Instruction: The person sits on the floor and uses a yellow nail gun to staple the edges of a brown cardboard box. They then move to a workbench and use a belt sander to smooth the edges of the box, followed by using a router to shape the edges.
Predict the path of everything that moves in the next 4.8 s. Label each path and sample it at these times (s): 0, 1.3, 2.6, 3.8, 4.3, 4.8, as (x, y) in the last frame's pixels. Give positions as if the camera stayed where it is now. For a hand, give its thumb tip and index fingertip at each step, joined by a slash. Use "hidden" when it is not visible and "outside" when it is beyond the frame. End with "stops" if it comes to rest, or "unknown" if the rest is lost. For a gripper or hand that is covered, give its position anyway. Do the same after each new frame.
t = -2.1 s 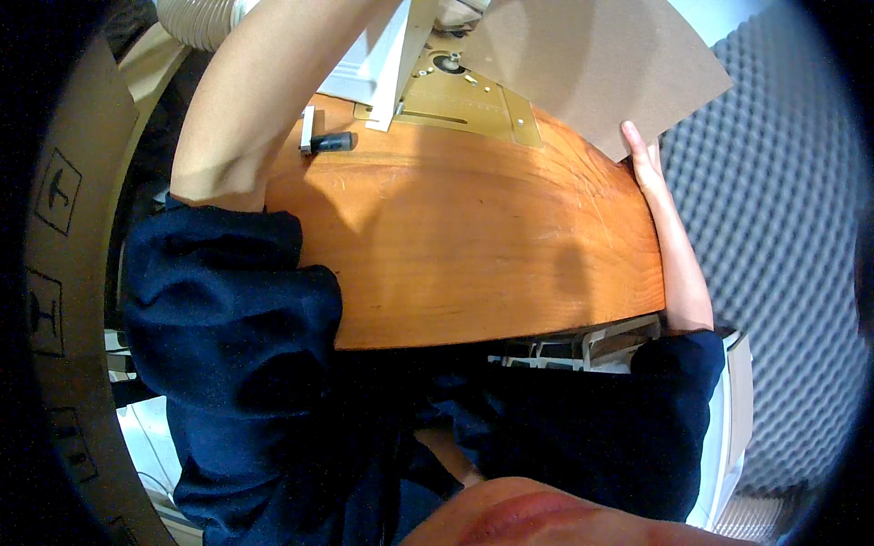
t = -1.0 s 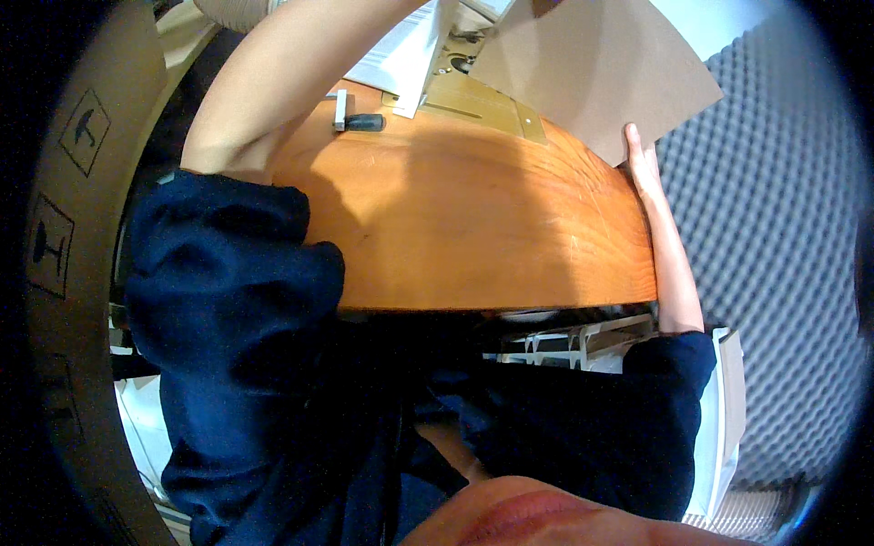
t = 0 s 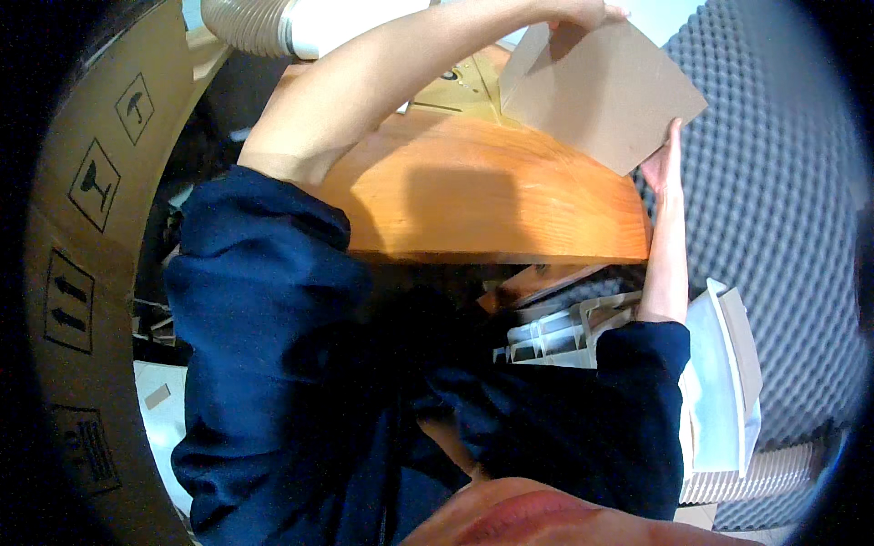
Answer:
brown fiberboard box: (601, 93) (624, 108) (569, 60) (559, 57) (559, 62) (619, 67)
left hand: (620, 6)/(576, 6) outside outside outside outside outside
right hand: (678, 116)/(655, 112) (710, 140)/(687, 127) (570, 131)/(589, 137) (565, 124)/(569, 119) (564, 140)/(581, 117) (679, 126)/(692, 104)

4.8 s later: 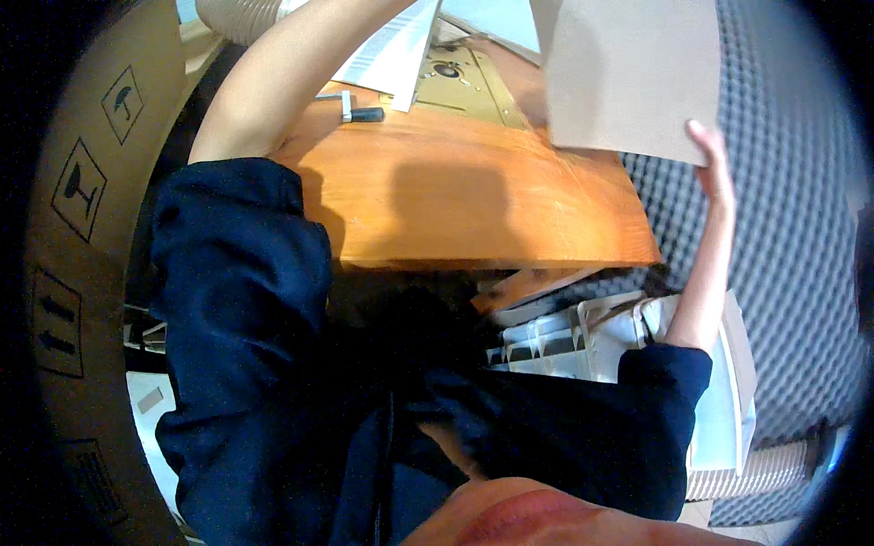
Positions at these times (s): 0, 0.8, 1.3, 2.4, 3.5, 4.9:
brown fiberboard box: (631, 71) (623, 117) (594, 85) (573, 75) (580, 82) (669, 83)
left hand: outside (602, 45)/outside (564, 17)/outside (539, 5)/outside (553, 8)/outside (566, 1)/(560, 26)
right hand: (689, 133)/(700, 111) (672, 149)/(678, 140) (611, 140)/(613, 145) (588, 130)/(603, 138) (596, 150)/(603, 139) (750, 135)/(752, 120)

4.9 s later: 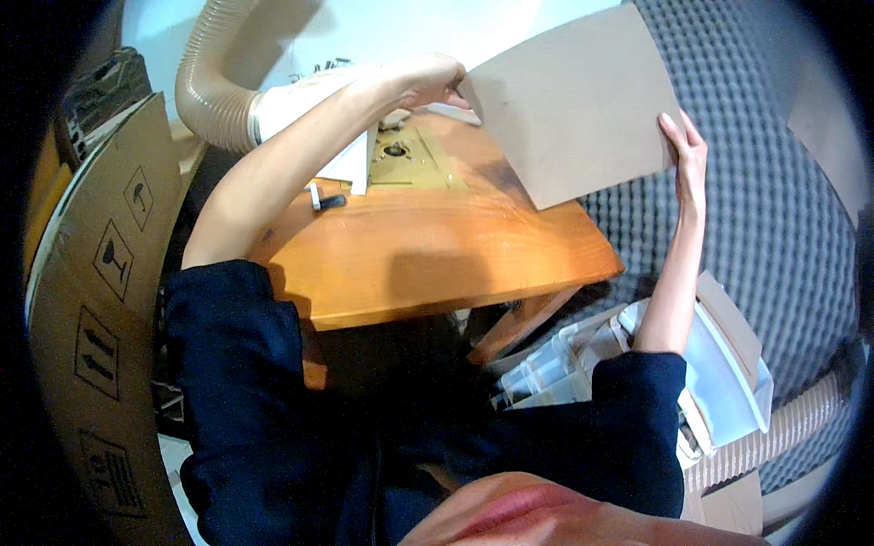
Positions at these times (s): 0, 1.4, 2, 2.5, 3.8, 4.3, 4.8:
brown fiberboard box: (576, 106) (503, 120) (499, 120) (498, 121) (560, 98) (575, 116) (549, 132)
left hand: (471, 66)/(473, 89) (478, 36)/(463, 18) (473, 35)/(458, 19) (471, 33)/(454, 17) (503, 19)/(464, 44) (501, 114)/(486, 88) (478, 154)/(455, 100)
right hand: (663, 120)/(666, 106) (517, 165)/(540, 156) (514, 165)/(537, 150) (513, 164)/(535, 158) (608, 134)/(653, 117) (651, 114)/(673, 88) (636, 121)/(628, 106)

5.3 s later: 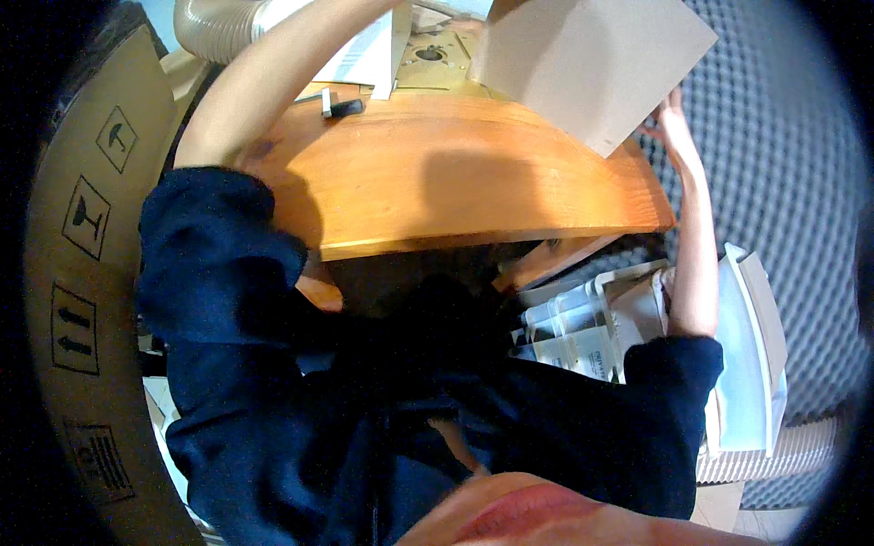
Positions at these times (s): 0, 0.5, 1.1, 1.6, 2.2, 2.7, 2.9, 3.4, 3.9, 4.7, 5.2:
brown fiberboard box: (594, 63) (589, 51) (566, 38) (564, 37) (559, 36) (567, 48) (614, 40) (616, 78) (602, 78) (568, 45) (566, 43)
left hand: outside outside outside outside outside outside outside (570, 26)/(523, 28) outside outside outside
right hand: (661, 89)/(664, 83) (601, 111)/(622, 98) (578, 88)/(590, 103) (573, 88)/(603, 100) (576, 87)/(596, 101) (594, 107)/(605, 97) (670, 93)/(674, 80) (702, 72)/(706, 43) (620, 140)/(634, 133) (596, 94)/(611, 87) (592, 96)/(608, 105)

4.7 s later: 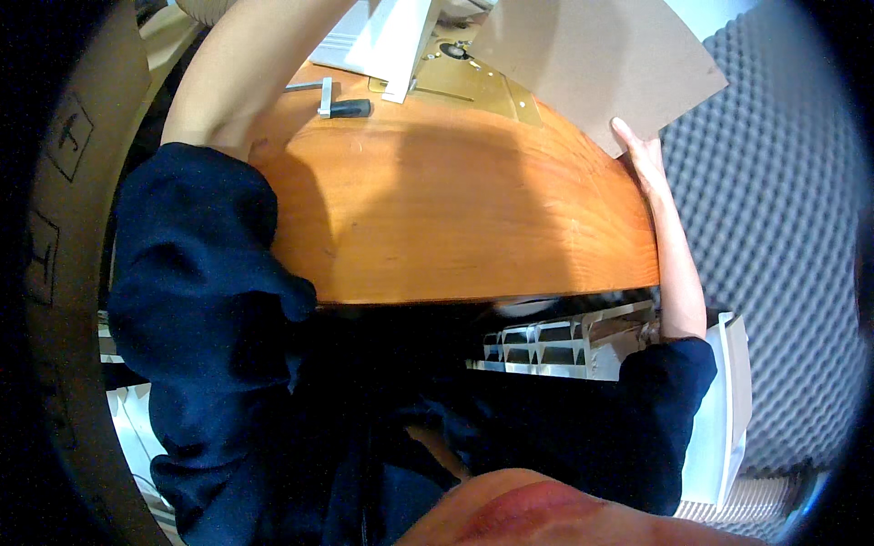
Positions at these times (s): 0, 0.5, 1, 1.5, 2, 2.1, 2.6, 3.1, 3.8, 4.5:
brown fiberboard box: (598, 66) (595, 63) (595, 62) (616, 87) (668, 111) (648, 106) (629, 101) (604, 60) (594, 55) (596, 58)
left hand: outside outside outside outside (595, 58)/(538, 46) (614, 41)/(566, 0) outside outside outside outside
right hand: (615, 122)/(629, 114) (609, 123)/(621, 132) (616, 127)/(624, 125) (648, 156)/(651, 135) (767, 122)/(769, 90) (761, 98)/(755, 68) (614, 176)/(637, 153) (599, 118)/(617, 115) (596, 108)/(614, 100) (593, 121)/(605, 103)

